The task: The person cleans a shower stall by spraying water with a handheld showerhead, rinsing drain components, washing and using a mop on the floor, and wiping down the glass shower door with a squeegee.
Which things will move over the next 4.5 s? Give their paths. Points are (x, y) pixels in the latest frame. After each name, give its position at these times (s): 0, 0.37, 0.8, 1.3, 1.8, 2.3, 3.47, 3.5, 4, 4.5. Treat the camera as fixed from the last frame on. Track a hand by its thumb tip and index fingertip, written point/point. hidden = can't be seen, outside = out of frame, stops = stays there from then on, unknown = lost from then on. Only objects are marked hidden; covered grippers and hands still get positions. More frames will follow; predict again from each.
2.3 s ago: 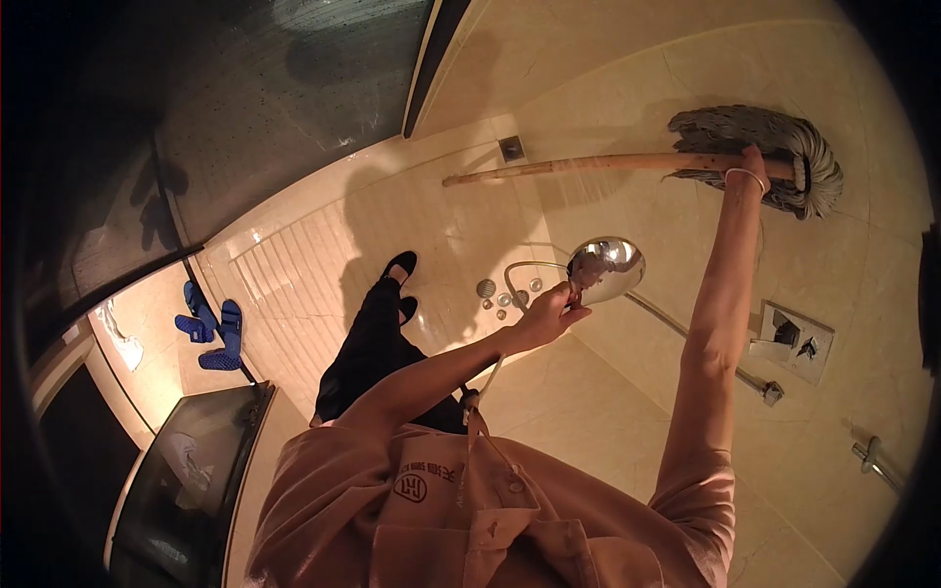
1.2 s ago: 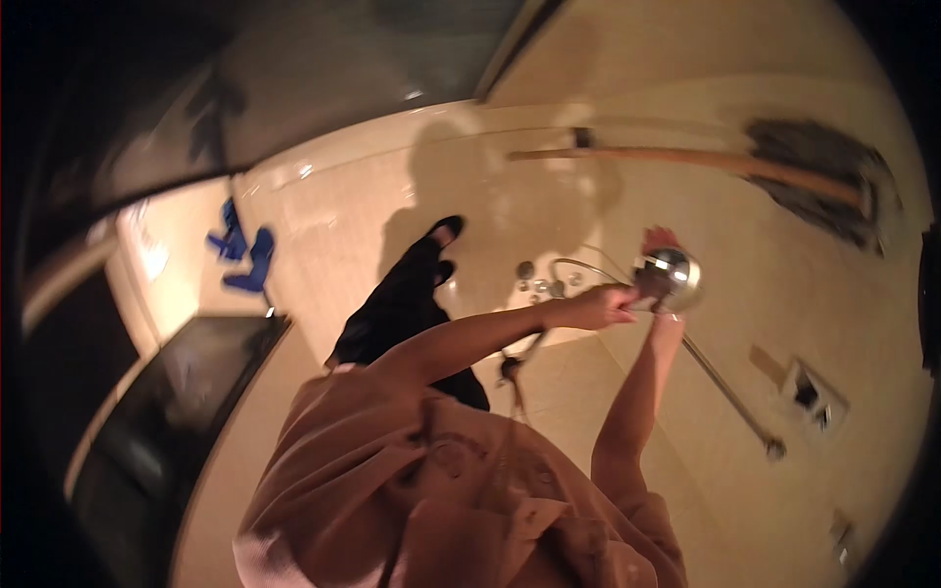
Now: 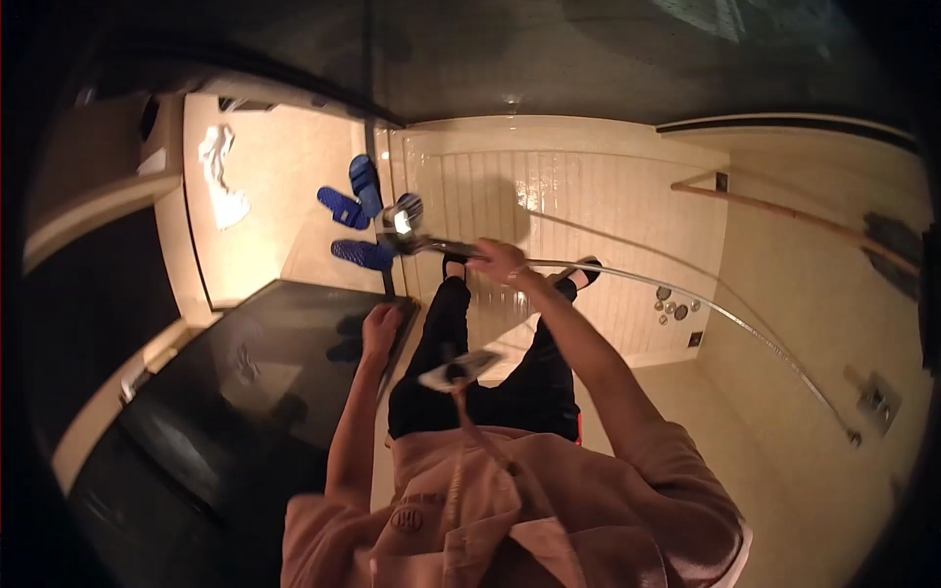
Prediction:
chrome handheld showerhead: (406, 228) (422, 183) (563, 148) (592, 165) (467, 163) (433, 226) (515, 212) (525, 205) (785, 204) (841, 323)
left hand: (396, 308)/(400, 307) (364, 330)/(368, 329) (385, 297)/(386, 295) (389, 208)/(390, 207) (277, 156)/(279, 158) (289, 139)/(291, 142) (334, 133)/(340, 137) (341, 133)/(346, 138) (739, 291)/(737, 281) (807, 348)/(806, 341)
right hand: (471, 266)/(475, 249) (466, 217)/(472, 206) (586, 202)/(593, 198) (592, 223)/(603, 221) (471, 222)/(483, 214) (456, 265)/(453, 265) (512, 289)/(526, 281) (519, 285)/(535, 278) (719, 298)/(745, 300) (861, 343)/(857, 319)

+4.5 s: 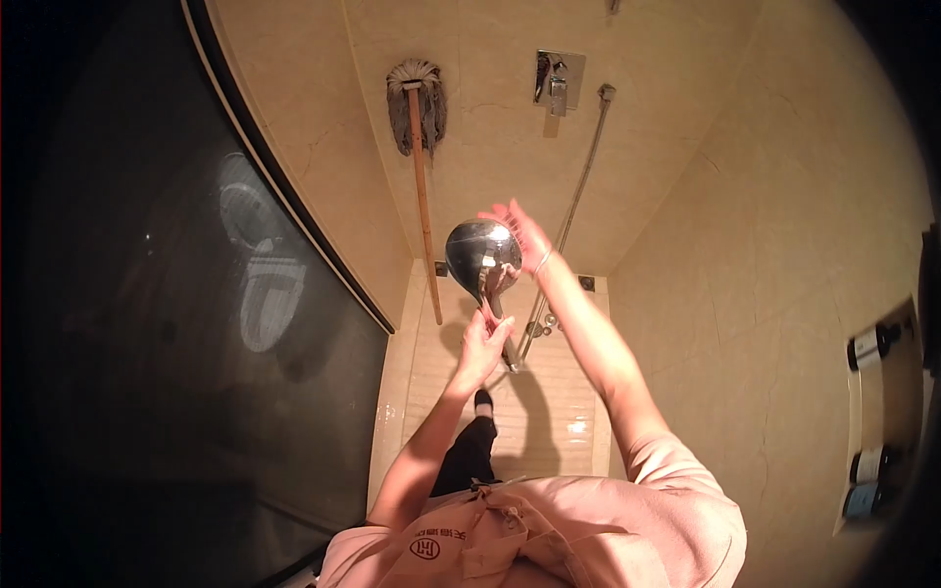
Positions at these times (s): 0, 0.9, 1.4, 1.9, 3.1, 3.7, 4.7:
chrome handheld showerhead: (484, 262) (451, 202) hidden hidden hidden hidden hidden
left hand: (507, 319)/(501, 320) (516, 232)/(506, 234) (515, 267)/(490, 224) (453, 532)/(451, 536) outside outside unknown
right hand: (511, 201)/(490, 207) (558, 172)/(552, 166) outside unknown

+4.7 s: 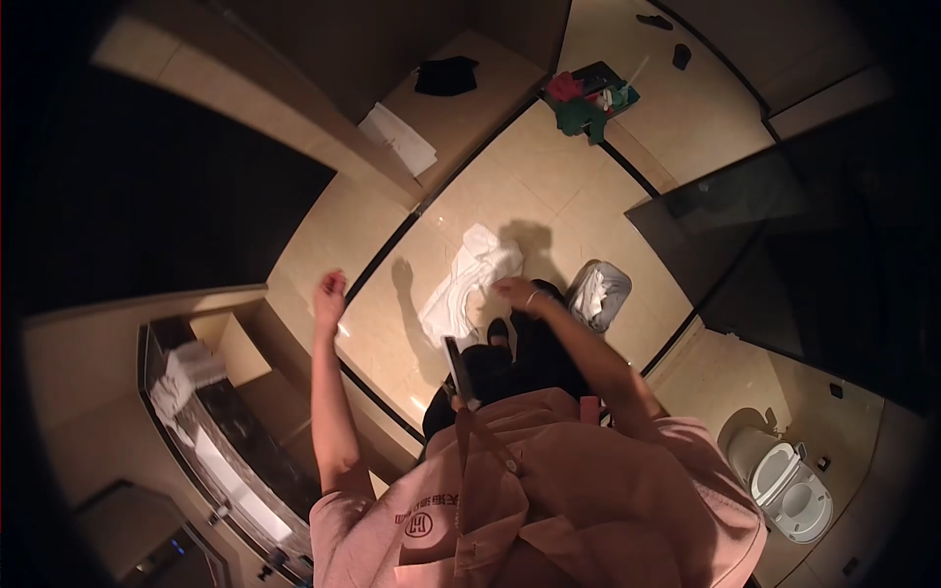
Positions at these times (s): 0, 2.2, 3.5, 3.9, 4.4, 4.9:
left hand: (344, 277)/(342, 275) (287, 143)/(296, 134) unknown
right hand: (499, 293)/(494, 289) (453, 190)/(449, 187) unknown

